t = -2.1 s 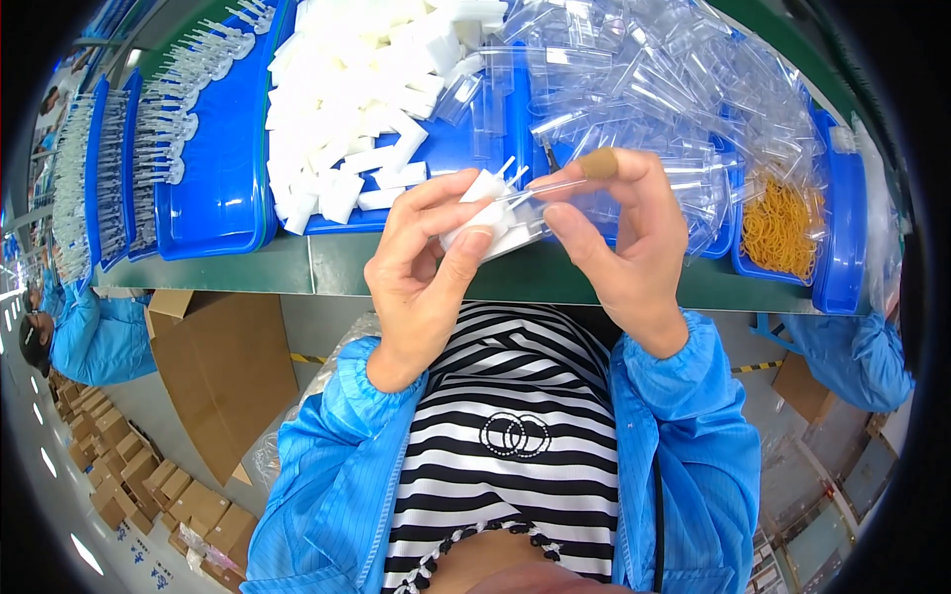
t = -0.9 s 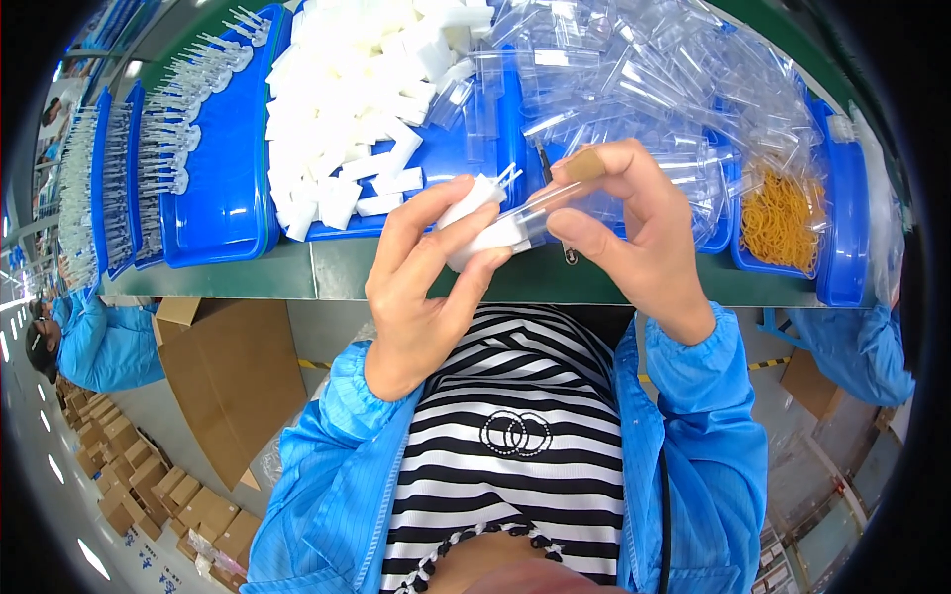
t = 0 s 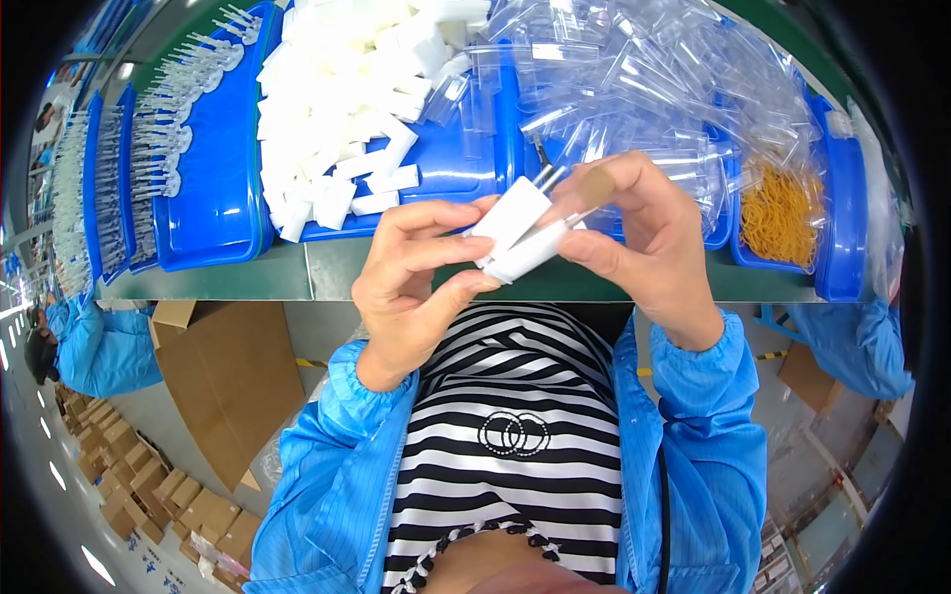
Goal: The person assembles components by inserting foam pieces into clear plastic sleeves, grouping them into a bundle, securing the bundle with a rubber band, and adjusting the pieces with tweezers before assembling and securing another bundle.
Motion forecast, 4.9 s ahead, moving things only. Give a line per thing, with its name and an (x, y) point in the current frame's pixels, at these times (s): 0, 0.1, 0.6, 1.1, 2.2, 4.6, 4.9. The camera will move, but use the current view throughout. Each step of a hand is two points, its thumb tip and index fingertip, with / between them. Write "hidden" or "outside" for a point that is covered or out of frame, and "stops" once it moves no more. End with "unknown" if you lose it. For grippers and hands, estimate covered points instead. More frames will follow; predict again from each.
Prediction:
bundle of white foam pieces on pronged holder: (517, 230) (509, 224) (462, 228) (387, 211) (472, 219) (470, 205) (467, 201)
clear plastic sleeve: (547, 235) (538, 235) (486, 239) (410, 218) hidden hidden hidden
clear plastic sleeve: hidden hidden hidden hidden (520, 197) (492, 211) (488, 209)
left hand: (495, 276)/(487, 246) (483, 269)/(469, 227) (447, 255)/(445, 205) (365, 237)/(350, 201) (474, 229)/(465, 207) (451, 229)/(426, 193) (449, 227)/(420, 192)
right hand: (565, 240)/(572, 199) (552, 246)/(561, 206) (517, 214)/(512, 190) (465, 153)/(447, 135) (510, 215)/(540, 163) (591, 114)/(560, 88) (585, 125)/(565, 100)

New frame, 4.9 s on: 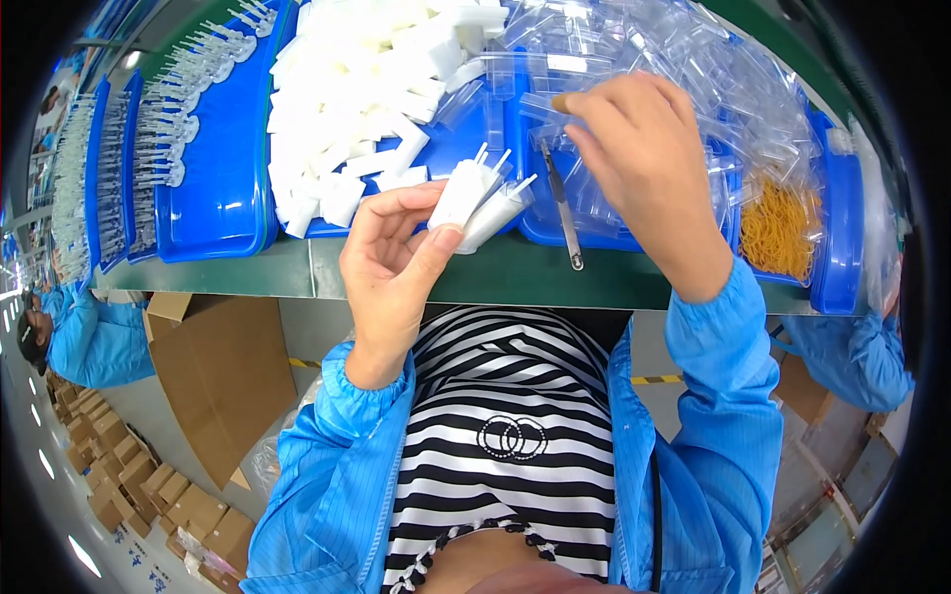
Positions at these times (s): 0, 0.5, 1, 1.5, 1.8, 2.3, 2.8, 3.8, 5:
bundle of white foam pieces on pronged holder: (477, 203) (493, 205) (498, 208) (512, 219) (513, 225) (503, 222) (512, 217) (532, 244) (506, 225)
clear plastic sleeve: (550, 113) (545, 186) (572, 187) (558, 204) (559, 216) (551, 219) (570, 197) (558, 234) (560, 183)
left hand: (458, 228)/(430, 192) (476, 234)/(462, 194) (482, 240)/(474, 203) (501, 247)/(495, 210) (508, 249)/(502, 222) (505, 239)/(497, 214) (489, 252)/(482, 207) (497, 277)/(495, 215) (512, 258)/(485, 210)
right hand: (595, 134)/(577, 109) (569, 194)/(561, 159) (605, 178)/(593, 147) (579, 197)/(572, 175) (570, 215)/(578, 195) (560, 216)/(568, 189) (572, 199)/(596, 168) (558, 272)/(579, 239) (586, 173)/(593, 118)

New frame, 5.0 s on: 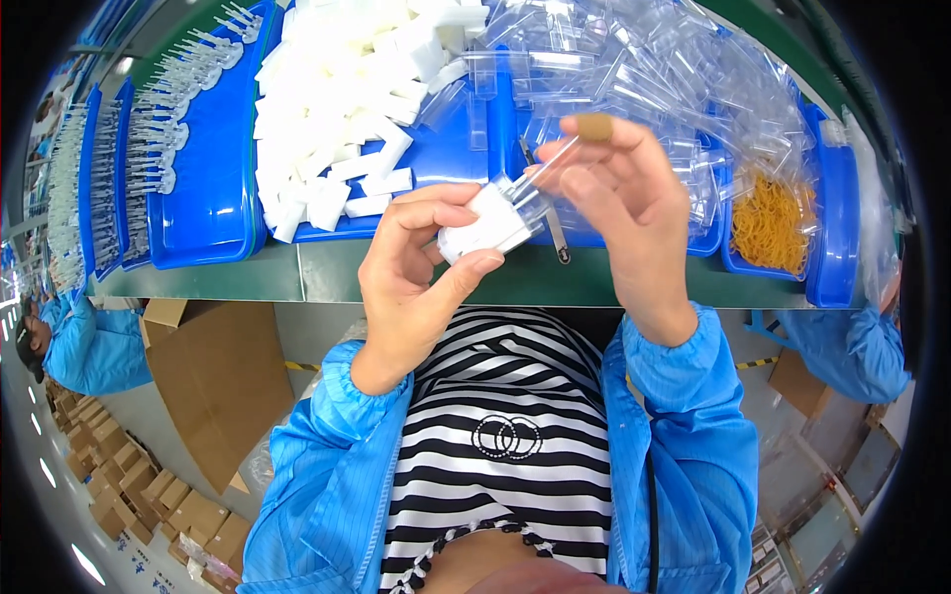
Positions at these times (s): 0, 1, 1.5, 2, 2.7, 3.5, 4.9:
bundle of white foam pieces on pronged holder: (487, 224) (479, 226) (477, 221) (488, 226) (441, 193) (463, 211) (497, 235)
clear plastic sleeve: (539, 181) (530, 207) (508, 210) (498, 235) hidden hidden hidden
black and silver tweezers: (547, 205) (547, 205) (547, 205) (547, 205) (545, 199) (603, 170) (633, 200)
left hand: (494, 257)/(466, 210) (485, 242)/(474, 211) (482, 250)/(465, 203) (467, 274)/(446, 232) (401, 214)/(415, 163) (443, 237)/(440, 187) (470, 247)/(477, 204)
right hand: (566, 170)/(572, 114) (529, 222)/(552, 173) (525, 208)/(540, 171) (512, 238)/(528, 193) (585, 234)/(557, 206) (570, 176)/(580, 158) (607, 199)/(616, 167)

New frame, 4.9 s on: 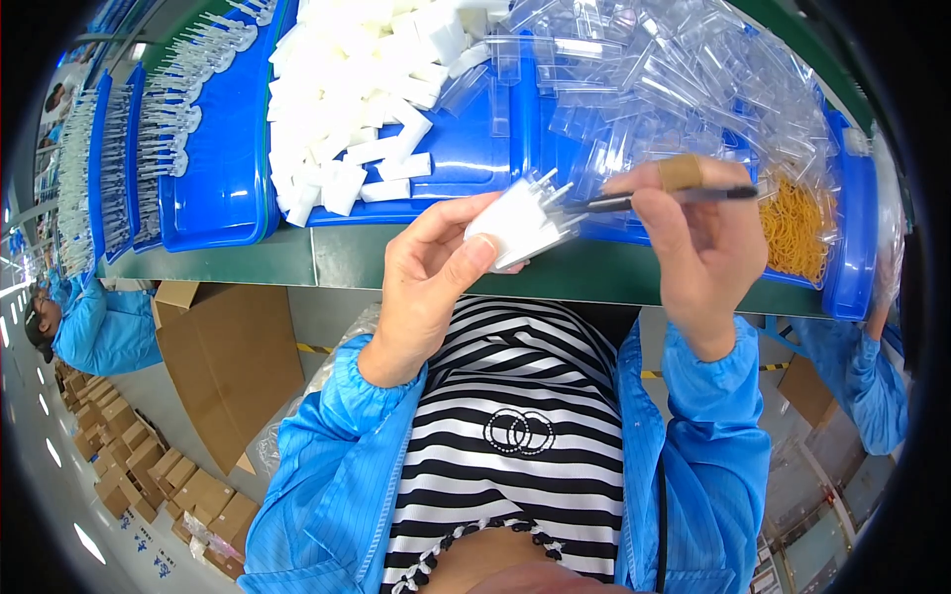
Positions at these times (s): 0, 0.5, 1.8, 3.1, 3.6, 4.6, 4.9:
bundle of white foam pieces on pronged holder: (519, 226) (520, 227) (516, 240) (505, 243) (508, 247) (525, 257) (527, 257)
black and silver tweezers: (661, 198) (672, 182) (653, 185) (668, 182) (659, 185) (653, 195) (656, 195)
left hand: (490, 238)/(498, 193) (483, 227)/(525, 203) (463, 210)/(533, 256) (451, 207)/(544, 223) (501, 241)/(537, 228) (553, 286)/(532, 230) (551, 289)/(532, 231)
right hand: (636, 195)/(645, 162) (684, 180)/(697, 152) (667, 174)/(666, 146) (692, 169)/(687, 142) (682, 171)/(680, 144) (657, 186)/(656, 158) (662, 184)/(661, 156)

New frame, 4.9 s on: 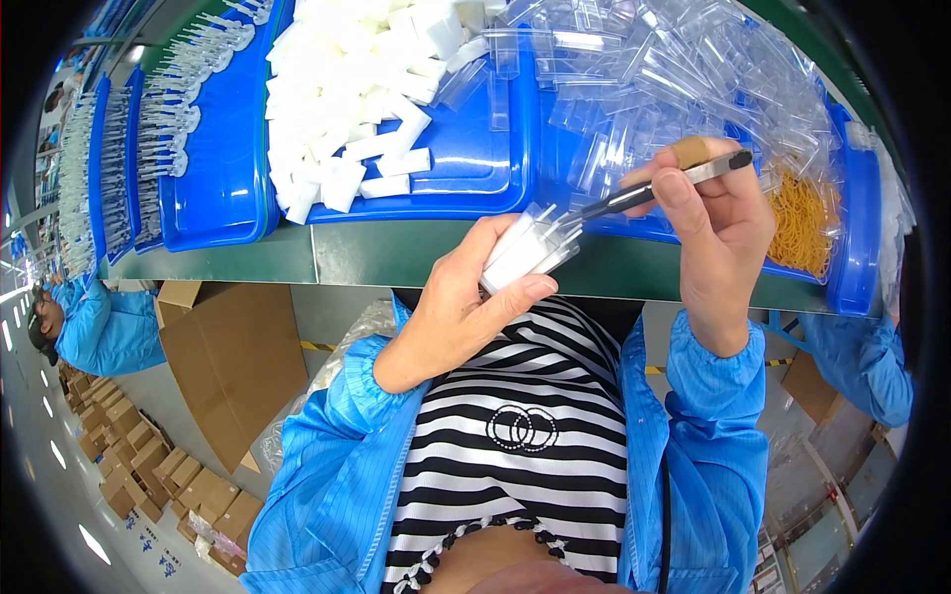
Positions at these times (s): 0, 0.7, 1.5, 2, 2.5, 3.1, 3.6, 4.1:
bundle of white foam pieces on pronged holder: (528, 251) (518, 250) (494, 240) (470, 229) (499, 235) (610, 241) (629, 234) (580, 175)
black and silver tweezers: (657, 187) (641, 214) (667, 183) (554, 182) stops
left hand: (552, 283)/(533, 224) (539, 272)/(532, 233) (494, 232)/(542, 214) (421, 194)/(523, 215) (474, 241)/(505, 193) (647, 290)/(643, 241) (661, 283)/(654, 251) (662, 212)/(637, 193)
right hand: (663, 175)/(661, 148) (604, 218)/(622, 186) (668, 180)/(679, 151) (572, 224)/(550, 191) (524, 283)/(533, 205) (801, 214)/(808, 212) (788, 203)/(794, 202) (820, 193)/(804, 179)

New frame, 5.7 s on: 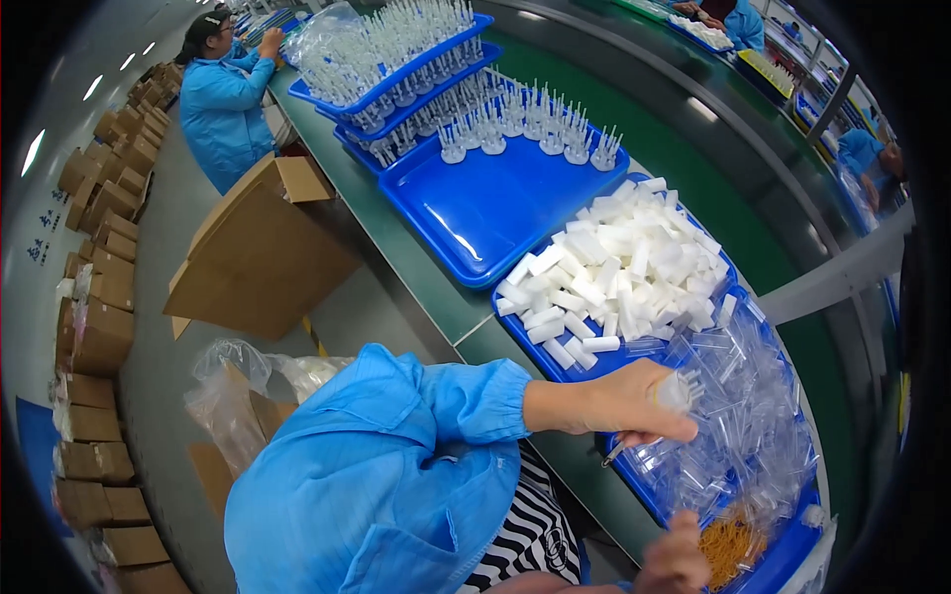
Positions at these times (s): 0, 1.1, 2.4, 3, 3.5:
bundle of white foam pieces on pronged holder: (673, 394) (576, 555) (646, 471) (638, 487) (634, 484)
left hand: (676, 456)/(667, 433) (607, 563)/(584, 568) (643, 504)/(670, 449) (603, 504)/(666, 461) (600, 493)/(663, 464)
right hand: (656, 557)/(669, 529) (554, 576)/(584, 573) (622, 495)/(684, 475) (612, 509)/(672, 485) (610, 509)/(669, 481)

